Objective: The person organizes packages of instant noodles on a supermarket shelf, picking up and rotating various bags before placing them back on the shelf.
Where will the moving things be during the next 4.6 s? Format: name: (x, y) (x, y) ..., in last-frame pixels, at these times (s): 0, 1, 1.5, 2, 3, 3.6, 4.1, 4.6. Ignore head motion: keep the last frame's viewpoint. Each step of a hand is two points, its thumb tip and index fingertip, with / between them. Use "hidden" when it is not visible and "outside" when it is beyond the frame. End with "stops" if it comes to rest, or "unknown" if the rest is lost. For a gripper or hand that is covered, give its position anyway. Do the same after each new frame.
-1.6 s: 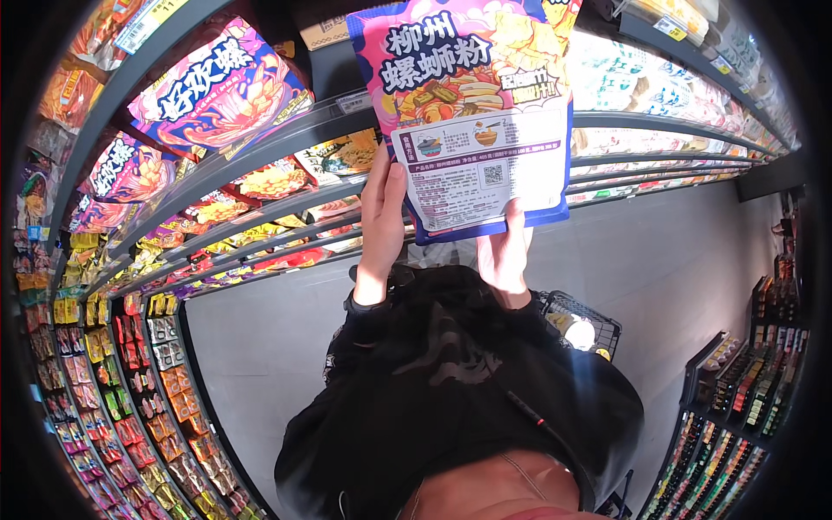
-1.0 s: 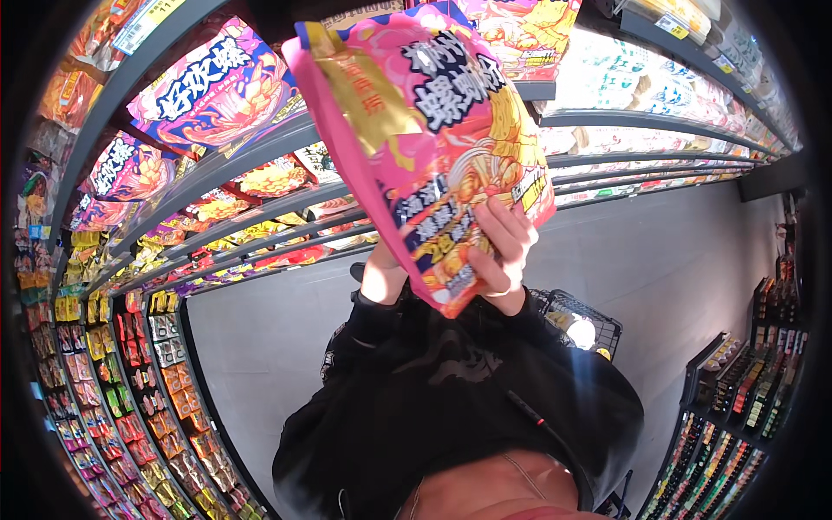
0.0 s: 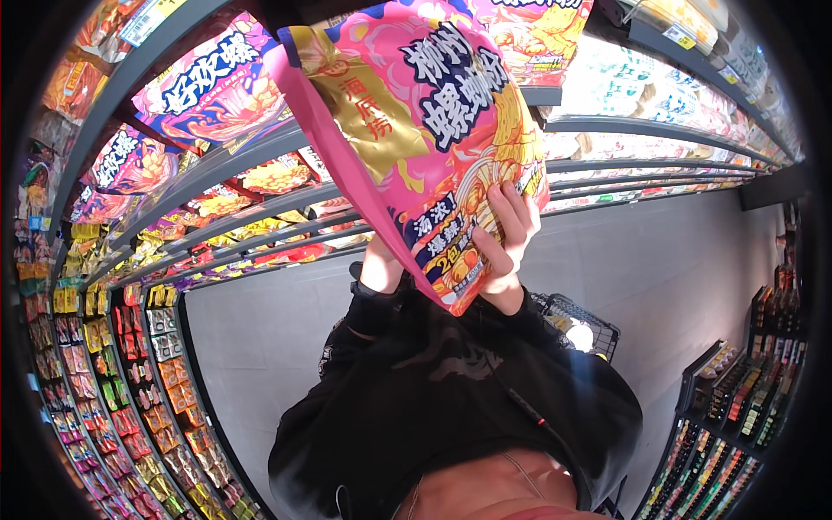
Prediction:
pink Liuzhou snail noodle bag: (419, 146) (469, 121) (474, 117) (477, 118) (473, 120) stops
left hand: (405, 227)/(406, 204) (451, 205)/(406, 136) (463, 222)/(414, 134) (459, 220)/(417, 135) unknown
right hand: (458, 236)/(481, 233) (506, 203)/(486, 173) (521, 195)/(491, 172) (521, 194)/(490, 173) (520, 203)/(496, 169) unknown

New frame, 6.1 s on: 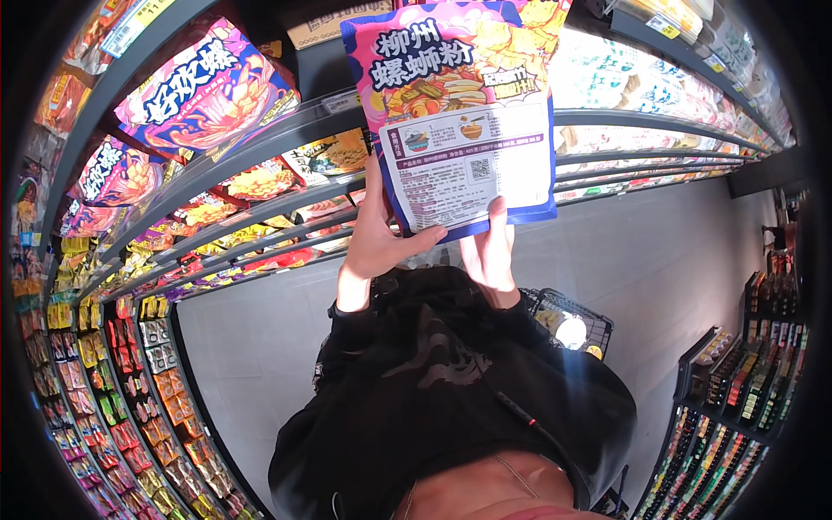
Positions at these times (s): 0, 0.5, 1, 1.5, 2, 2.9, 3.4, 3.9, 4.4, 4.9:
pink Liuzhou snail noodle bag: (458, 120) (458, 122) (462, 121) (463, 120) (507, 129) (388, 141) (414, 126) (423, 120) (414, 116) (410, 120)
right hand: (498, 197)/(477, 174) (500, 202)/(482, 178) (503, 201)/(483, 176) (500, 205)/(484, 179) (478, 223)/(510, 188) (437, 223)/(444, 201) (495, 206)/(471, 176) (473, 201)/(477, 167) (475, 197)/(465, 169) (483, 195)/(465, 169)

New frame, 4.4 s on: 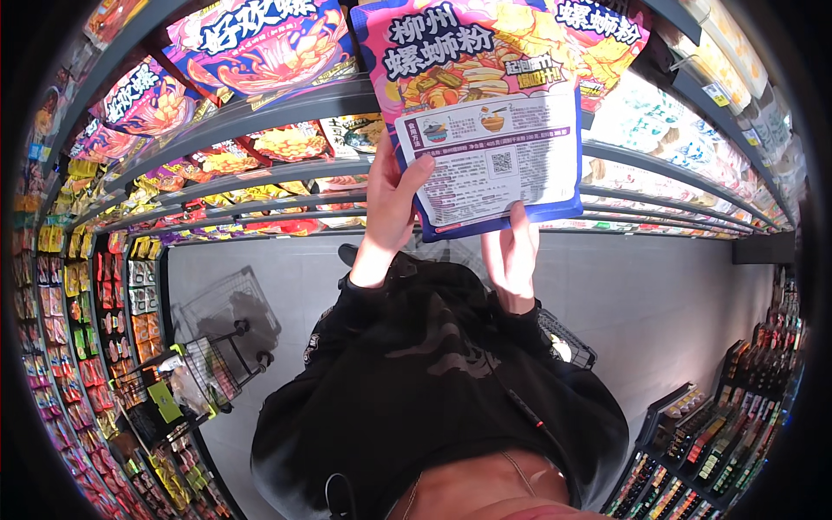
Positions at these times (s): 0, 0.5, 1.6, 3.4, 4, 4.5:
pink Liuzhou snail noodle bag: (474, 114) (470, 117) (466, 120) (465, 133) (471, 127) (476, 126)
left hand: (429, 159)/(412, 122) (422, 159)/(408, 126) (429, 183)/(398, 126) (403, 148)/(398, 129) (416, 137)/(409, 120) (428, 142)/(418, 124)
right hand: (513, 206)/(506, 177) (521, 206)/(507, 177) (527, 215)/(501, 182) (532, 223)/(502, 197) (578, 228)/(539, 177) (508, 222)/(518, 185)

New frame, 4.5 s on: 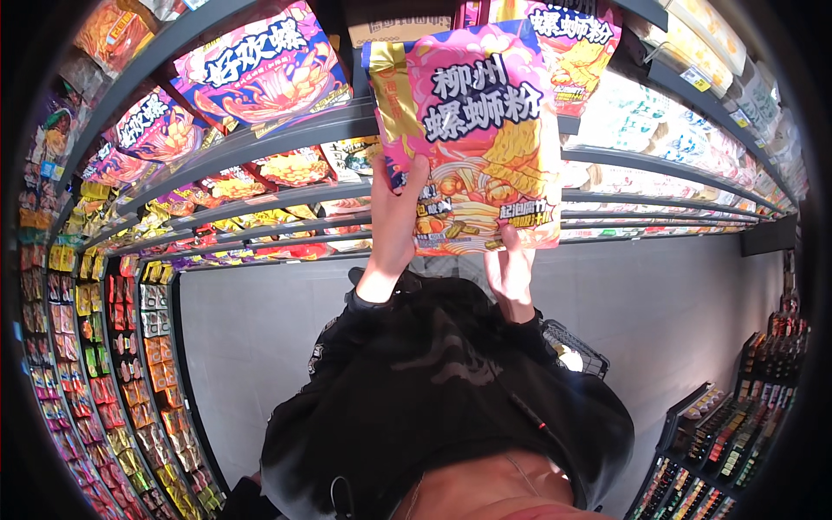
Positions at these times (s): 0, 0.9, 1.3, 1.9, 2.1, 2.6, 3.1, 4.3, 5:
pink Liuzhou snail noodle bag: (465, 140) (478, 158) (408, 158) (431, 160) (426, 159) (429, 147) (452, 141) (482, 148) (479, 143)
left hand: (419, 158)/(411, 143) (438, 196)/(416, 158) (394, 225)/(413, 201) (403, 223)/(392, 189) (395, 216)/(372, 182) (403, 208)/(384, 170) (436, 212)/(402, 153) outside/(385, 458) (419, 169)/(390, 125)
right hand: (504, 231)/(512, 195) (504, 232)/(523, 215) (432, 258)/(411, 245) (543, 210)/(508, 188) (509, 226)/(497, 194) (497, 227)/(504, 187) (516, 221)/(512, 188) (533, 218)/(526, 193) (541, 219)/(526, 196)

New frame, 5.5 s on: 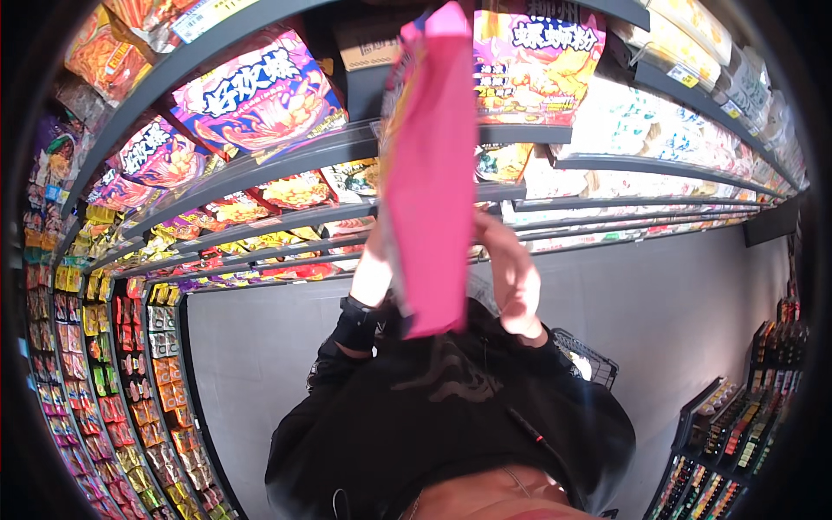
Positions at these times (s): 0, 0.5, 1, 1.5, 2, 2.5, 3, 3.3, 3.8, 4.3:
pink Liuzhou snail noodle bag: (429, 175) (400, 234) (485, 135) (400, 54) (382, 49) (363, 52) (375, 53) (378, 48) (391, 48) (352, 61)
pink Liuzhou snail noodle bag: (536, 65) (536, 65) (536, 65) (536, 65) (536, 65) (536, 65) (536, 65) (536, 65) (536, 65) (552, 61)
left hand: (397, 216)/(424, 202) (452, 266)/(488, 292) (360, 199)/(409, 191) (375, 136)/(339, 91) (367, 115)/(329, 76) (376, 131)/(343, 103) (375, 95)/(349, 48) (390, 71)/(376, 26) (407, 73)/(397, 31) (494, 85)/(470, 40)
right hand: (504, 307)/(500, 211) (447, 263)/(446, 220) (509, 196)/(506, 186) (440, 76)/(463, 51) (411, 59)/(432, 41) (401, 55)/(415, 27) (408, 60)/(444, 12) (420, 56)/(427, 17) (542, 89)/(571, 67) (589, 63)/(598, 57)

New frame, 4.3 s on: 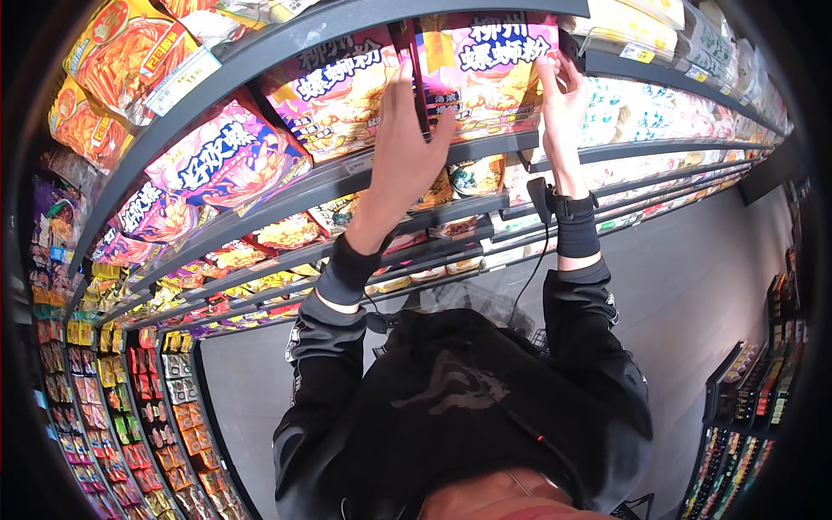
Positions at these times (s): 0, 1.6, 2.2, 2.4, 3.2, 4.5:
pink Liuzhou snail noodle bag: (486, 75) (430, 178) (448, 221) (425, 180) (436, 195) (491, 255)
left hand: (446, 107)/(416, 68) (332, 135)/(344, 119) (391, 185)/(380, 151) (393, 261)/(381, 221) (389, 185)/(378, 169) (414, 233)/(414, 200)
right hand: (540, 62)/(550, 53) (553, 252)/(522, 181) (496, 238)/(462, 231) (508, 227)/(491, 203) (484, 270)/(493, 225) (475, 263)/(440, 267)

